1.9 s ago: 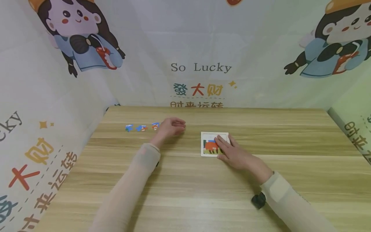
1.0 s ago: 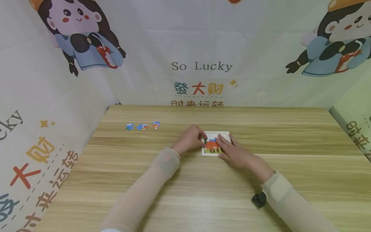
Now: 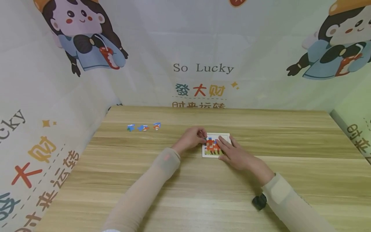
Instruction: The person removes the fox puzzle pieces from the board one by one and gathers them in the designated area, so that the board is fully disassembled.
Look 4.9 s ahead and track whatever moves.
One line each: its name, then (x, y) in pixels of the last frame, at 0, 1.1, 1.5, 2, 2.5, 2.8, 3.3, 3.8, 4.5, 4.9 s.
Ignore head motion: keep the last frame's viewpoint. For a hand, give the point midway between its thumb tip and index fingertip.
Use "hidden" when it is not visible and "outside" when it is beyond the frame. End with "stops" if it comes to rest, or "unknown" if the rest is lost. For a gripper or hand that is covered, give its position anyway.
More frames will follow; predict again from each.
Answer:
orange and dark green puzzle piece: (210, 141) (168, 132) (147, 131) (127, 136) (125, 139) stops
left hand: (200, 139) (162, 129) (143, 129) (125, 132) (122, 134) (121, 133) (125, 130) (137, 128) (181, 130) (203, 135)

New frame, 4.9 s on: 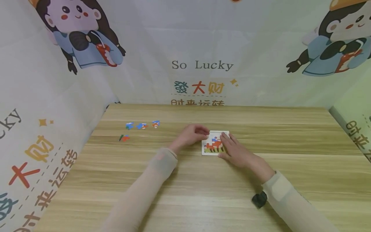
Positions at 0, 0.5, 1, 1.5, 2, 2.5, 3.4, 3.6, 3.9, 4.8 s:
orange and blue puzzle piece: (216, 142) (216, 142) (216, 142) (216, 142) (214, 139) (212, 138) (178, 134) (165, 134) (147, 136) (136, 139)
left hand: (202, 133) (210, 140) (210, 140) (210, 140) (209, 136) (207, 133) (174, 127) (162, 128) (145, 130) (131, 129)

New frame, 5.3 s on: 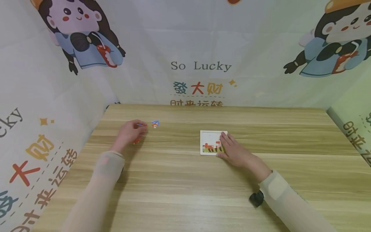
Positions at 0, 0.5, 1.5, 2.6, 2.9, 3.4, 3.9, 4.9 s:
blue, white and orange puzzle piece: (219, 143) (219, 143) (221, 142) (216, 135) (202, 131) (169, 131) (154, 136) (152, 137)
left hand: (146, 127) (185, 127) (214, 141) (206, 132) (194, 128) (164, 129) (148, 132) (162, 130)

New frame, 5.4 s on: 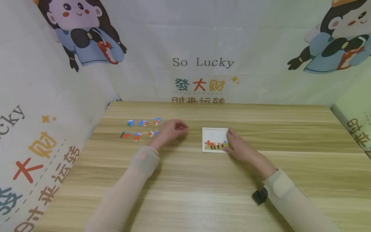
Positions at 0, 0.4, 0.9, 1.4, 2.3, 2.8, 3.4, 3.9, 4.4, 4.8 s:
green and orange corner puzzle piece: (208, 145) (208, 145) (209, 146) (203, 142) (112, 157) (119, 152) stops
green puzzle piece with dark fox legs: (216, 146) (216, 146) (216, 146) (216, 146) (216, 146) (216, 146) (217, 148) (217, 148) (178, 147) (139, 152)
left hand: (183, 129) (201, 139) (203, 144) (197, 140) (111, 152) (127, 138) (207, 144) (206, 142) (170, 140) (136, 146)
right hand: (218, 137) (217, 137) (214, 143) (215, 144) (213, 146) (214, 145) stops

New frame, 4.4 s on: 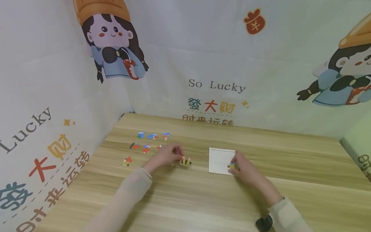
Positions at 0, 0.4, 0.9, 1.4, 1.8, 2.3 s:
green puzzle piece with dark fox legs: (185, 162) (147, 162) (143, 165) stops
left hand: (178, 154) (144, 156) (138, 157) (193, 155) (224, 164) (225, 161)

